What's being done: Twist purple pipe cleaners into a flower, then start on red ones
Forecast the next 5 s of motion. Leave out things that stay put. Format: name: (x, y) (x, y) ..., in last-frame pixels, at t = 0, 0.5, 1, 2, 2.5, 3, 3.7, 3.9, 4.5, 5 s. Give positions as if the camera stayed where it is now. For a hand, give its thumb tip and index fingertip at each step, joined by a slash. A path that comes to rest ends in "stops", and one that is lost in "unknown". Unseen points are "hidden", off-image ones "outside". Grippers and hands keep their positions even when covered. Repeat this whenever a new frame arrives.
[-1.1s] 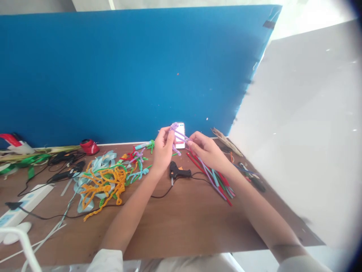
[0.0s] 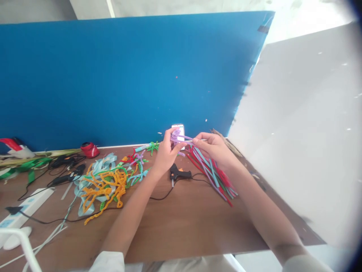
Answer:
purple pipe cleaner flower: (177, 135) (178, 135) (172, 134) (175, 133) (184, 139) (180, 137) (170, 133) (170, 133) (168, 132) (172, 133)
left hand: (187, 144)/(178, 129) (185, 141)/(178, 133) (178, 134)/(177, 138) (180, 136)/(172, 126) (189, 144)/(189, 139) (182, 140)/(182, 132) (171, 135)/(167, 126) (169, 135)/(166, 125) (165, 133)/(162, 124) (171, 136)/(170, 126)
right hand: (191, 138)/(197, 145) (189, 141)/(194, 147) (188, 142)/(192, 150) (190, 138)/(193, 146) (189, 138)/(192, 146) (189, 139)/(192, 149) (191, 138)/(192, 148) (190, 140)/(192, 148) (186, 145)/(187, 153) (187, 141)/(183, 145)

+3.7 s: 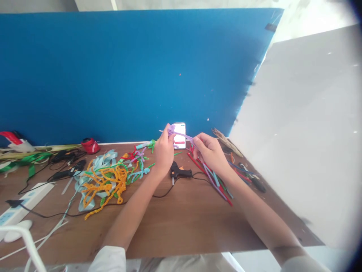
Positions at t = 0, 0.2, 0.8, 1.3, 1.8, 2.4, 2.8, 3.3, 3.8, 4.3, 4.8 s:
left hand: (173, 133)/(169, 124) (171, 133)/(168, 123) (167, 132)/(164, 122) (173, 134)/(172, 124) (178, 136)/(179, 126) (176, 134)/(176, 124) (176, 130)/(176, 127) (176, 130)/(178, 130) (177, 134)/(180, 130) (178, 137)/(181, 129) (180, 139)/(179, 133)
right hand: (193, 137)/(194, 147) (192, 138)/(194, 147) (189, 143)/(189, 152) (189, 140)/(185, 144) (200, 132)/(190, 137) (196, 141)/(196, 141) (197, 141)/(196, 141) (194, 145)/(189, 137) (194, 150)/(193, 150) (193, 155)/(195, 158) (200, 139)/(203, 145)

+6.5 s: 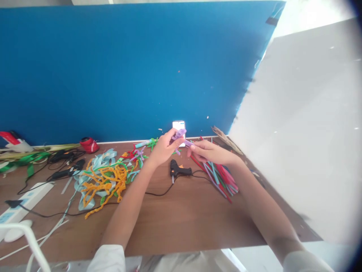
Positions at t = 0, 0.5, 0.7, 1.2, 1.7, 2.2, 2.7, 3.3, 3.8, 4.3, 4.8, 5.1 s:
left hand: (185, 138)/(182, 140) (188, 141)/(188, 143) (189, 142)/(187, 141) (190, 145)/(185, 144) (185, 138)/(182, 138) (187, 140)/(184, 140) (187, 139)/(184, 138) (188, 138)/(185, 138) (186, 137)/(183, 138) (187, 139)/(187, 141) (189, 142)/(187, 144) (186, 135)/(186, 142)
right hand: (190, 147)/(189, 158) (189, 146)/(185, 147) (189, 144)/(187, 145) (189, 145)/(189, 157) (189, 140)/(187, 144) (193, 139)/(189, 137) (189, 143)/(185, 145) (188, 143)/(185, 142) (184, 146)/(183, 142) (188, 143)/(187, 144) stops

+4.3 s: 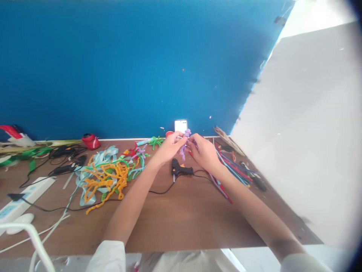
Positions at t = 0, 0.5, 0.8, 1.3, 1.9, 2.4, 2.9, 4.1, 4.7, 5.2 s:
left hand: (190, 137)/(189, 139) (192, 141)/(189, 143) (190, 133)/(189, 140) (191, 134)/(188, 141) (190, 140)/(187, 143) (187, 143)/(188, 144) (186, 139)/(182, 145) (188, 139)/(186, 145) stops

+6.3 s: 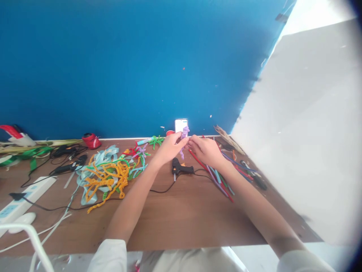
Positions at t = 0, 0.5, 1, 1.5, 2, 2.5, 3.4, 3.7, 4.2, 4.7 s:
purple pipe cleaner flower: (184, 134) (186, 132) (191, 135) (189, 132) (188, 133) (188, 131) (186, 130) (188, 128) (190, 128) (194, 129)
right hand: (190, 142)/(190, 146) (193, 139)/(191, 144) (190, 140)/(193, 146) (191, 138)/(193, 145) (191, 150)/(187, 146) (195, 137)/(191, 147) (194, 137)/(194, 143) (195, 135)/(193, 141) (196, 135)/(193, 140) (192, 137)/(193, 146)

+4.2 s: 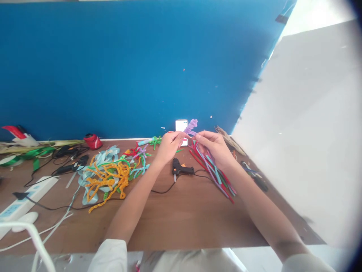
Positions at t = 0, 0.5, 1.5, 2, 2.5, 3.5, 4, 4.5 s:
purple pipe cleaner flower: (189, 128) (193, 130) (195, 133) (195, 132) (194, 132) (197, 132) (195, 131) (193, 134)
left hand: (186, 131)/(186, 143) (187, 131)/(184, 146) (190, 140)/(184, 151) (189, 138)/(185, 148) (189, 136)/(186, 142) (192, 137)/(192, 142) (191, 140)/(194, 136) (185, 141)/(188, 144)
right hand: (195, 136)/(192, 141) (191, 138)/(192, 147) (193, 140)/(194, 151) (193, 138)/(189, 150) (194, 140)/(192, 145) (194, 139)/(197, 146) (194, 136)/(196, 140) (191, 139)/(195, 142)

